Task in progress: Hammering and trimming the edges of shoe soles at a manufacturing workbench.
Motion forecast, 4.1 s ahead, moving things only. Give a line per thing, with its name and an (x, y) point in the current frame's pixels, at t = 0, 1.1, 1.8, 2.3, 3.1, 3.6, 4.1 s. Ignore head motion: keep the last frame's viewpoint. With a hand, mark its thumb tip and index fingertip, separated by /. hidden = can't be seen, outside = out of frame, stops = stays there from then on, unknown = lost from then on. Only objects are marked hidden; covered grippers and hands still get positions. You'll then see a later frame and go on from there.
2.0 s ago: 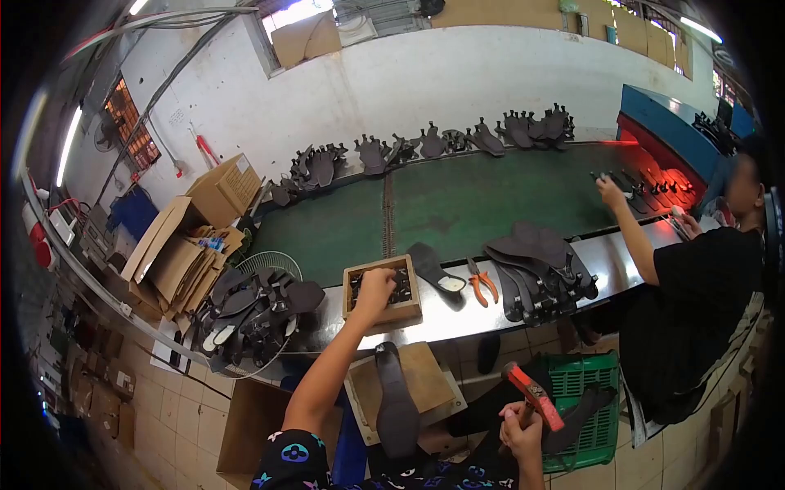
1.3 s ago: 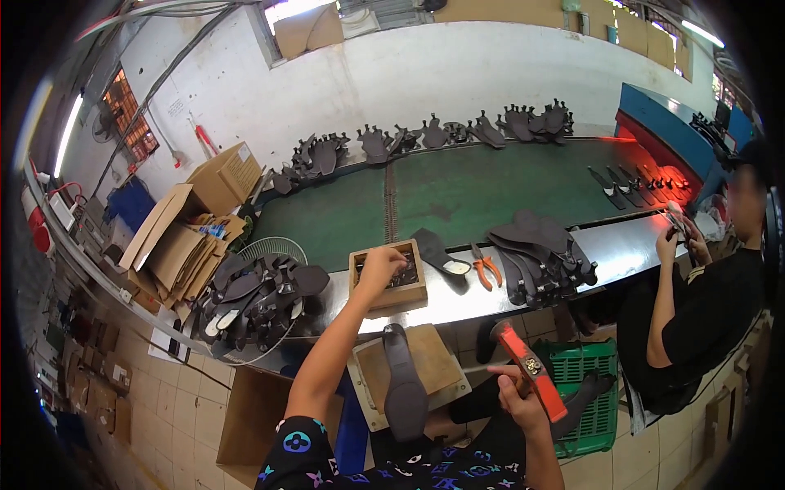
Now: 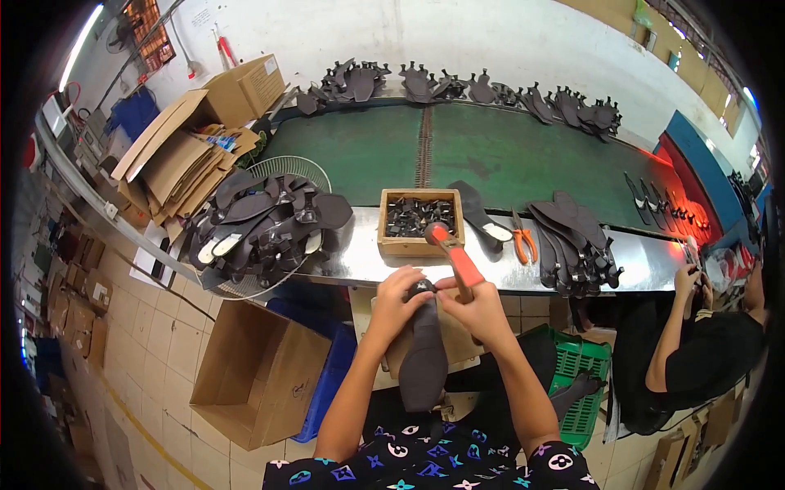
red-headed hammer with wooden handle: (462, 269) (462, 313) (527, 348) (470, 340) (433, 336) stops
black heeled shoe sole: (423, 352) (425, 362) (429, 361) (428, 370) outside outside outside
small black heel tip: (423, 285) (421, 301) (425, 303) (425, 303) (487, 457) (486, 487) (474, 478)
left hand: (425, 290)/(416, 274) (420, 310)/(421, 293) (427, 327)/(379, 269) (420, 322)/(413, 293) (462, 464)/(460, 472) outside (447, 485)/(450, 485)
right hand: (440, 298)/(441, 287) (461, 342)/(467, 307) (475, 365)/(478, 340) (462, 355)/(465, 321) (479, 461)/(466, 439) (484, 489)/(478, 465) (482, 480)/(472, 453)

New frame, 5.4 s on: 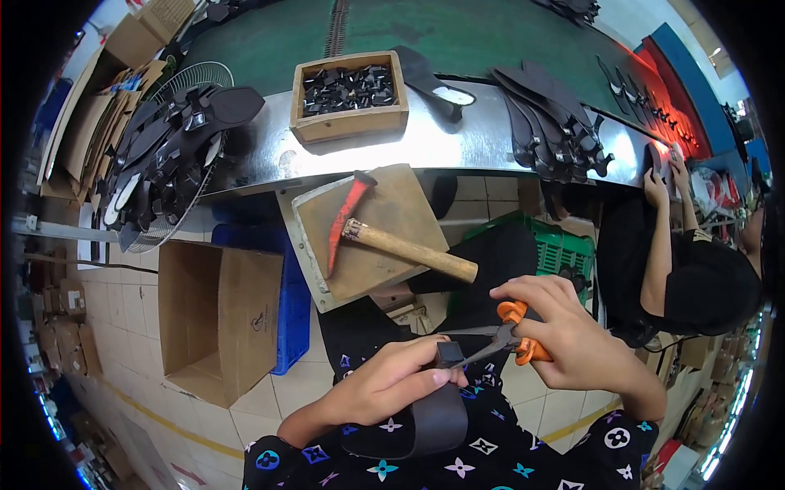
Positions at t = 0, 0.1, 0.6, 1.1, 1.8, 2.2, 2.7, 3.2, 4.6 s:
orange-handled pliers: (505, 336) (505, 339) (505, 345) (503, 346) (507, 352) (505, 355) (500, 364) (490, 143) (481, 123)
black heeled shoe sole: (435, 414) (437, 414) (438, 416) (438, 416) (436, 421) (435, 420) (433, 429) (416, 424) (194, 108)
small black heel tip: (449, 352) (447, 349) (445, 349) (446, 350) (447, 356) (445, 355) (434, 365) (418, 342) hidden
left hand: (446, 374)/(456, 374) (446, 372)/(457, 372) (443, 373)/(453, 374) (442, 371)/(458, 370) (445, 378)/(454, 377) (444, 376)/(457, 378) (436, 382)/(439, 385) (416, 377)/(435, 382) (129, 125)/(124, 104)
right hand: (533, 353)/(518, 340) (536, 360)/(519, 343) (538, 363)/(523, 344) (535, 371)/(517, 348) (538, 369)/(523, 352) (538, 379)/(528, 364) (533, 381)/(529, 366) (487, 157)/(497, 158) (494, 244)/(492, 236)

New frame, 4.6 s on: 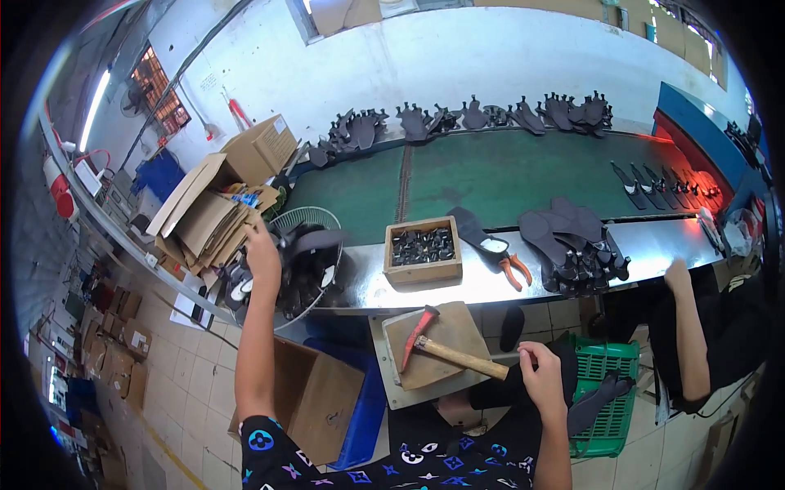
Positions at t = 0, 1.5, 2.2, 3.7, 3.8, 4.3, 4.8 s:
red-headed hammer with wooden handle: (442, 352) (461, 359) (579, 406) (528, 340) (515, 343) (493, 309) (437, 300)
black heeled shoe sole: hidden (420, 397) (415, 339) (415, 339) (415, 339) (427, 369) (449, 378)
small black heel tip: hidden hidden hidden (463, 361) (460, 365) (450, 340) (431, 325)
left hand: (261, 239)/(258, 222) (415, 363)/(411, 350) (431, 248)/(430, 245) (445, 355)/(463, 362) (443, 359)/(463, 366) (423, 322)/(409, 308) (435, 331)/(429, 317)
right hand: (526, 353)/(525, 348) (470, 380)/(488, 354) (551, 403)/(550, 416) (468, 374)/(472, 358) (461, 377)/(465, 358) (459, 343)/(456, 338) (442, 322)/(440, 314)

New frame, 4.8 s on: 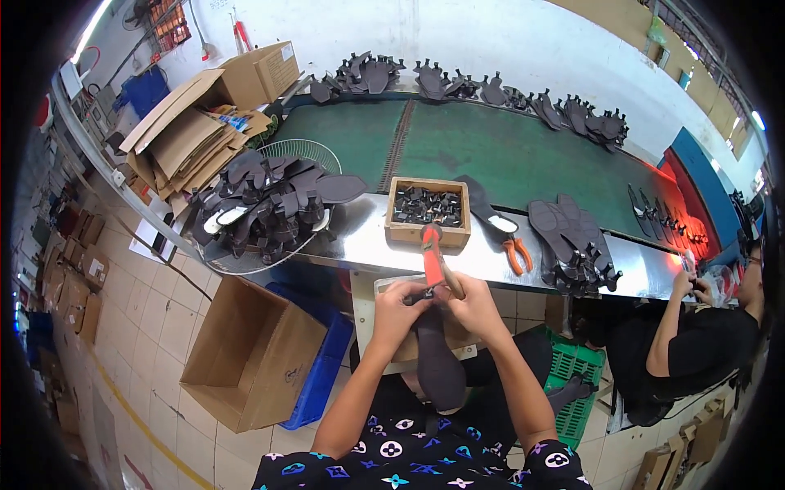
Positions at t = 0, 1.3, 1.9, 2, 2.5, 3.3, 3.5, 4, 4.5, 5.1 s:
red-headed hammer with wooden handle: (440, 267) (417, 301) (471, 301) (470, 310) (508, 325) (498, 303) (444, 302) (434, 326) stops
orange-handled pliers: (514, 250) (514, 250) (514, 250) (514, 250) (514, 250) (514, 250) (514, 250) (514, 250) (529, 247) (529, 402)
black heeled shoe sole: (435, 353) (438, 358) (438, 355) (437, 355) (436, 355) (437, 363) (448, 421) (452, 451) (443, 439) (474, 440)
small black heel tip: (426, 293) hidden (430, 295) (429, 294) (426, 297) (442, 348) (447, 364) (486, 413) (460, 384) (486, 389)
left hand: (429, 300)/(425, 284) (425, 304)/(425, 288) (434, 304)/(433, 293) (432, 304)/(431, 292) (428, 323)/(397, 262) (430, 321)/(431, 304) (447, 385)/(451, 378) (476, 428)/(488, 442) (457, 405)/(471, 416) (484, 403)/(492, 416)
right hand: (441, 292)/(438, 283) (443, 305)/(436, 294) (469, 333)/(477, 303) (469, 341)/(477, 305) (492, 353)/(501, 321) (490, 332)/(501, 292) (464, 331)/(457, 300) (498, 396)/(482, 376) (520, 260)/(521, 266) (551, 436)/(527, 416)

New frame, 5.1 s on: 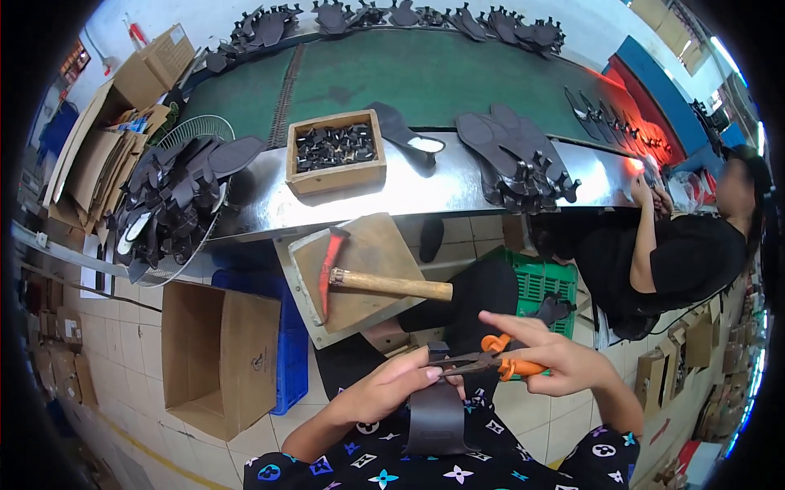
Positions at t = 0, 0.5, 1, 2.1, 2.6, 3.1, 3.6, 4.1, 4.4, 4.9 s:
orange-handled pliers: (493, 359) (499, 354) (506, 365) (505, 370) (501, 364) (476, 217) (455, 174) stops
black heeled shoe sole: (435, 416) (442, 426) (442, 428) (431, 434) (430, 437) (396, 376) (311, 338) (156, 180) stops
black heeled shoe sole: hidden hidden hidden hidden hidden hidden hidden (531, 143) (449, 172) (323, 375)
small black heel tip: (438, 350) (446, 363) (449, 366) (431, 372) (433, 372) (337, 308) (251, 290) hidden hidden hidden
left hand: (437, 370)/(454, 379) (446, 384)/(461, 395) (449, 389)/(464, 398) (432, 392)/(450, 398) (432, 394)/(457, 407) (345, 319)/(372, 323) (266, 294)/(280, 293) (111, 228)/(80, 263) (387, 280)/(301, 199) (299, 347)/(297, 326)
right hand: (530, 390)/(496, 372) (544, 383)/(506, 358) (543, 396)/(524, 380) (530, 408)/(530, 387) (525, 405)/(523, 382) (480, 232)/(489, 233) (478, 184)/(488, 170) (568, 165)/(576, 161) (476, 209)/(451, 189) (385, 296)/(406, 255)

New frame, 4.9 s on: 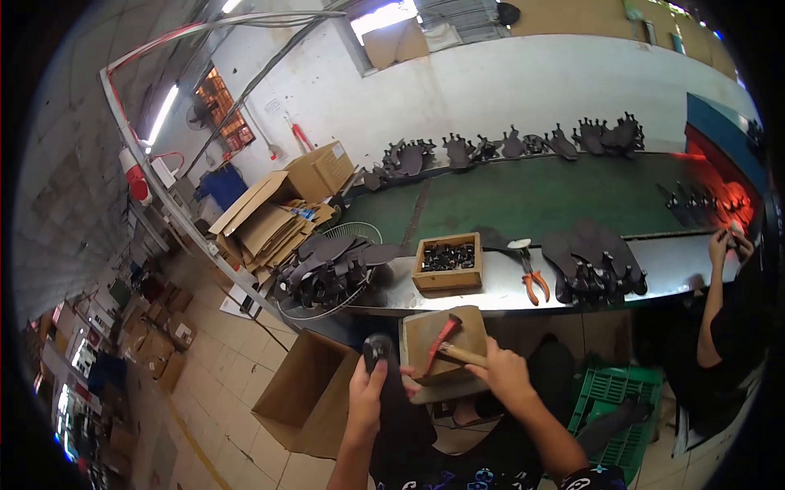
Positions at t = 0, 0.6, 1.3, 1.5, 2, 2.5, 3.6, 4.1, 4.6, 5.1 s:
red-headed hammer with wooden handle: (456, 352) (584, 429) (548, 352) (547, 345) (508, 311) (463, 285) (455, 303) (488, 318) (455, 327) (434, 339)
black heeled shoe sole: (392, 398) (447, 366) (447, 366) (447, 366) (447, 366) (454, 373) (460, 378) (457, 375) (462, 378) (440, 451)
small black heel tip: hidden hidden hidden hidden (435, 344) (437, 317) (440, 327) (440, 328) (440, 328) (428, 381)
left hand: (382, 361)/(388, 355) (457, 269)/(451, 264) (464, 268)/(461, 268) (450, 259)/(450, 258) (435, 367)/(430, 352) (445, 325)/(440, 317) (444, 336)/(444, 325) (448, 349)/(417, 304) (449, 344)/(443, 317) (428, 400)/(443, 411)
right hand: (466, 370)/(490, 343) (537, 420)/(526, 419) (513, 354)/(507, 347) (504, 342)/(497, 335) (445, 358)/(442, 344) (451, 322)/(454, 316) (458, 341)/(464, 316) (468, 351)/(476, 318) (466, 351)/(464, 323) (454, 362)/(449, 341)

